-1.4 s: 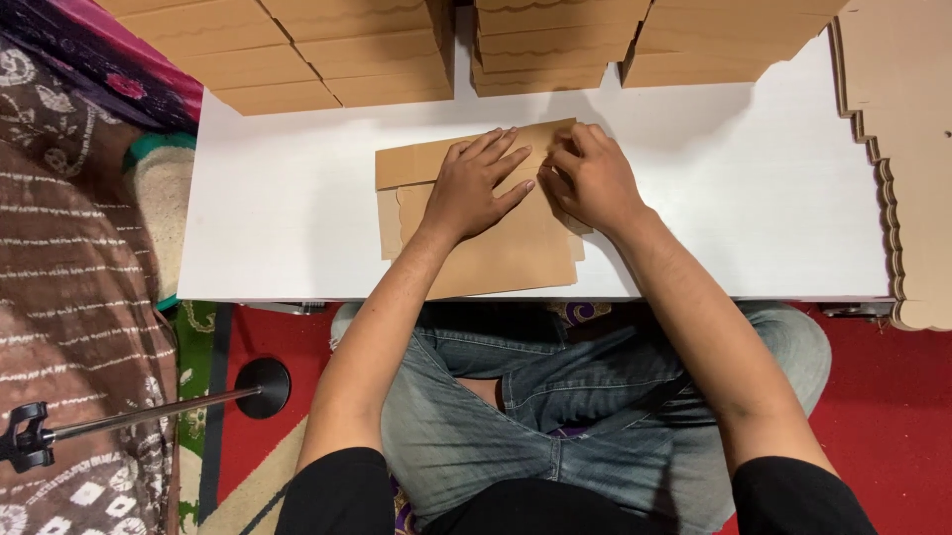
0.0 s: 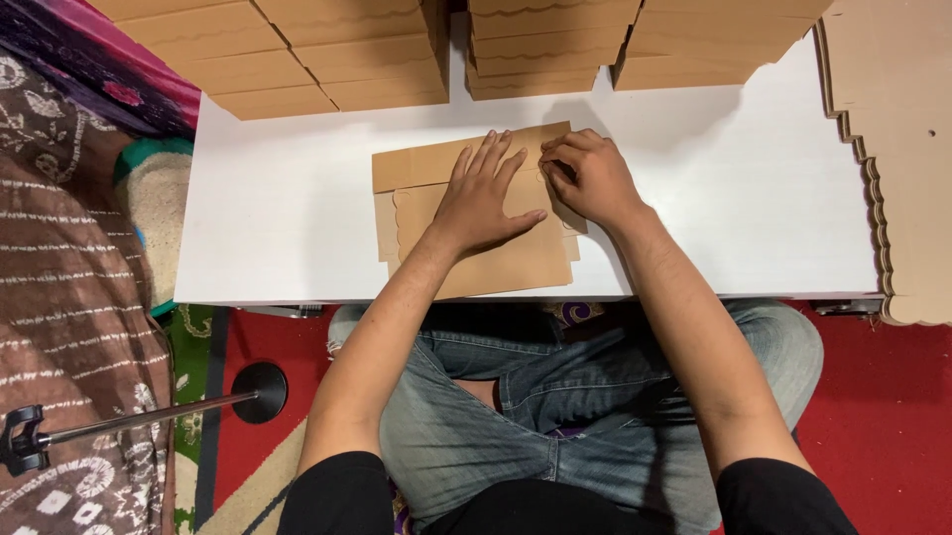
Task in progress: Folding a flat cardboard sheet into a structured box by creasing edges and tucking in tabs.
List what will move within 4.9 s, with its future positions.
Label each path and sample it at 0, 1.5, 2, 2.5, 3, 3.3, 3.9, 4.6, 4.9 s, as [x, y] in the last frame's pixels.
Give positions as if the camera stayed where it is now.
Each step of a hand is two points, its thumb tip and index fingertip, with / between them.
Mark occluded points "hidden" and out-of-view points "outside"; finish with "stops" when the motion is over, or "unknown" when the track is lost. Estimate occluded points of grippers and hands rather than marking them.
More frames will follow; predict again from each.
left hand: [543, 217]/[522, 155] [552, 282]/[520, 167] [550, 289]/[521, 168] [552, 284]/[521, 168] [553, 253]/[522, 172] [540, 213]/[521, 171] [535, 176]/[517, 178] [545, 219]/[523, 172] [551, 252]/[524, 170]

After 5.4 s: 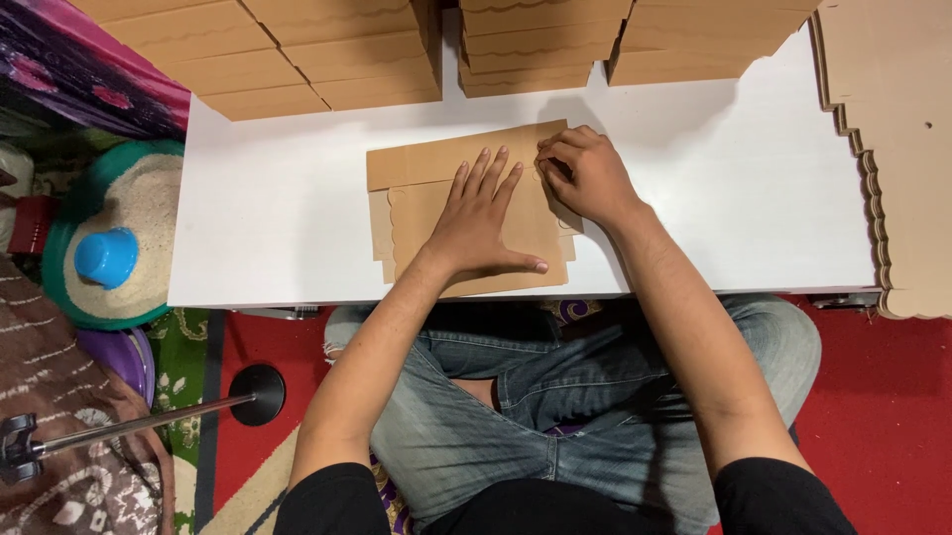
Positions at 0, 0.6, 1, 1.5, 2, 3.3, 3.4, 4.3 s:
left hand: [549, 271]/[520, 168] [545, 208]/[517, 170] [537, 179]/[521, 147] [545, 184]/[524, 130] [550, 188]/[523, 130] [533, 176]/[522, 146] [534, 175]/[521, 142] [536, 178]/[521, 133]

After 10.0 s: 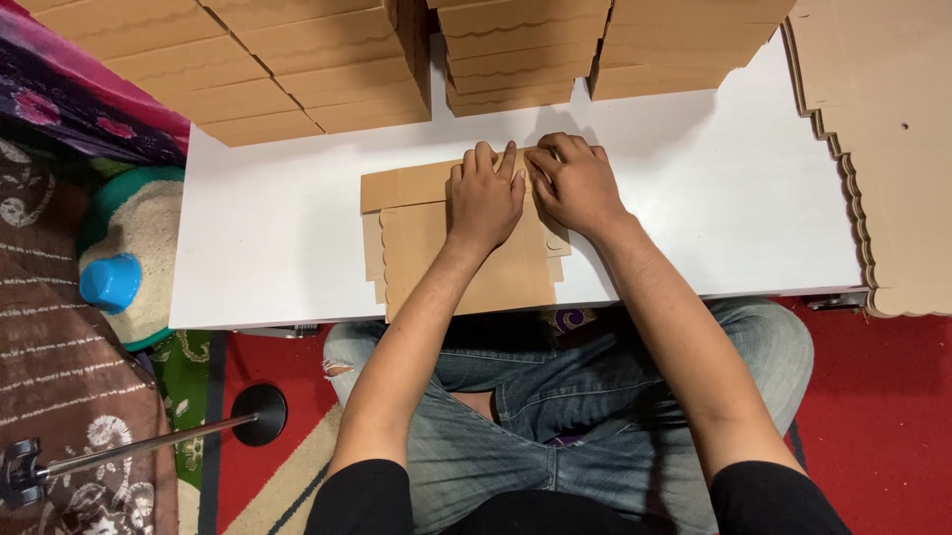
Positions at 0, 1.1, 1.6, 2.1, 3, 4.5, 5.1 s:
flat folded brown cardboard box blank: [463, 233] [462, 233] [463, 233] [462, 233] [472, 239] [500, 238] [508, 239]
left hand: [523, 174]/[512, 147] [513, 176]/[514, 148] [513, 176]/[514, 148] [513, 177]/[516, 149] [526, 181]/[523, 153] [475, 192]/[460, 163] [486, 190]/[480, 159]
right hand: [538, 177]/[529, 159] [552, 160]/[554, 147] [552, 160]/[557, 144] [548, 164]/[550, 146] [547, 164]/[543, 151] [525, 177]/[530, 153] [519, 188]/[520, 159]

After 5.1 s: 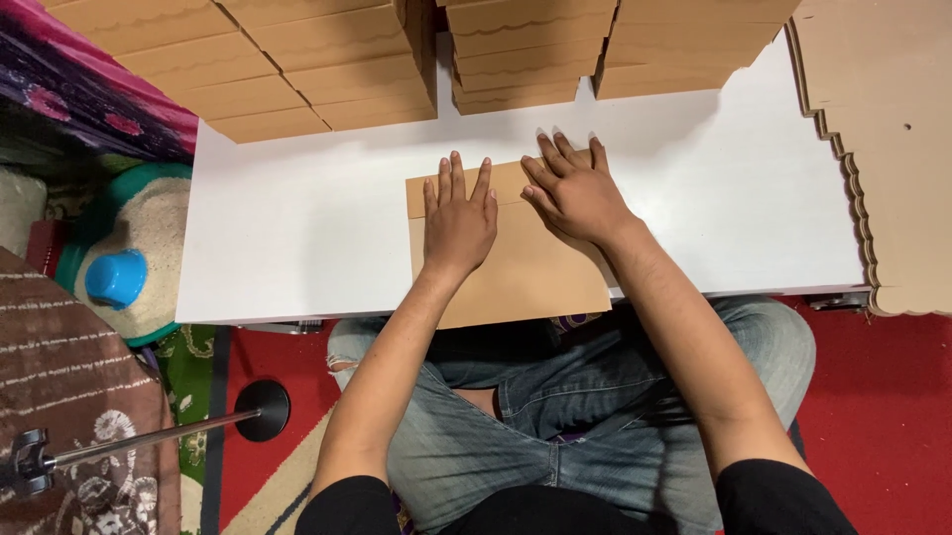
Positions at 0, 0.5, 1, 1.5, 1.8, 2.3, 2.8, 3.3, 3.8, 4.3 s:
right hand: [524, 190]/[524, 161] [524, 191]/[522, 163] [521, 196]/[519, 163] [549, 169]/[550, 155] [553, 168]/[557, 149] [546, 173]/[543, 153] [552, 170]/[544, 154] stops

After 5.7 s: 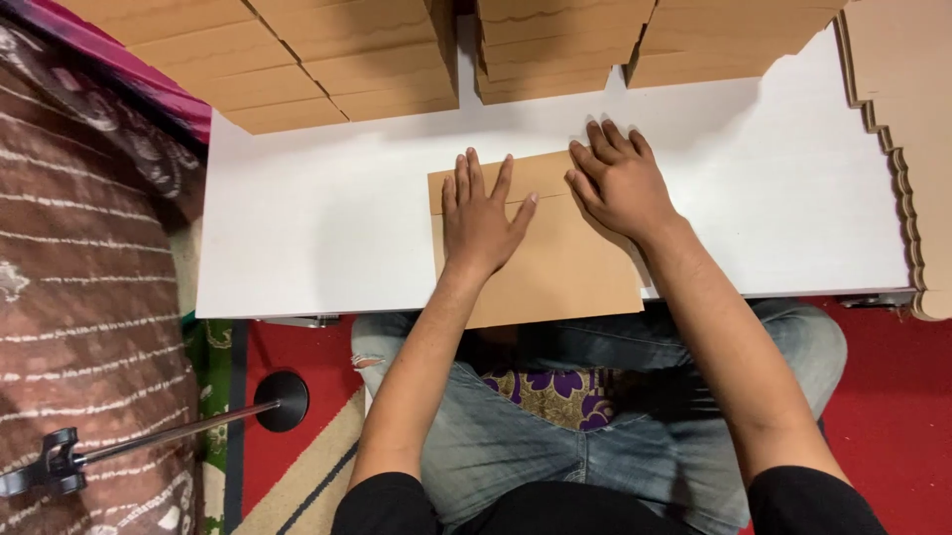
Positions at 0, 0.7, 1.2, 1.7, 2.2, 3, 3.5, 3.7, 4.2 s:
flat folded brown cardboard box blank: [535, 238] [530, 239] [531, 235] [532, 235] [531, 234] [517, 248] [502, 254] [495, 239] [501, 222]
left hand: [533, 195]/[508, 160] [506, 193]/[493, 168] [526, 196]/[516, 165] [529, 197]/[519, 166] [529, 196]/[519, 164] [530, 205]/[540, 173] [527, 200]/[533, 178] [543, 199]/[546, 171] [561, 188]/[570, 167]
right hand: [571, 173]/[570, 145] [564, 170]/[569, 144] [565, 172]/[564, 148] [562, 180]/[556, 156] [562, 178]/[559, 152] [575, 218]/[572, 198] [577, 265]/[578, 248] [571, 270]/[574, 255] [574, 280]/[573, 261]

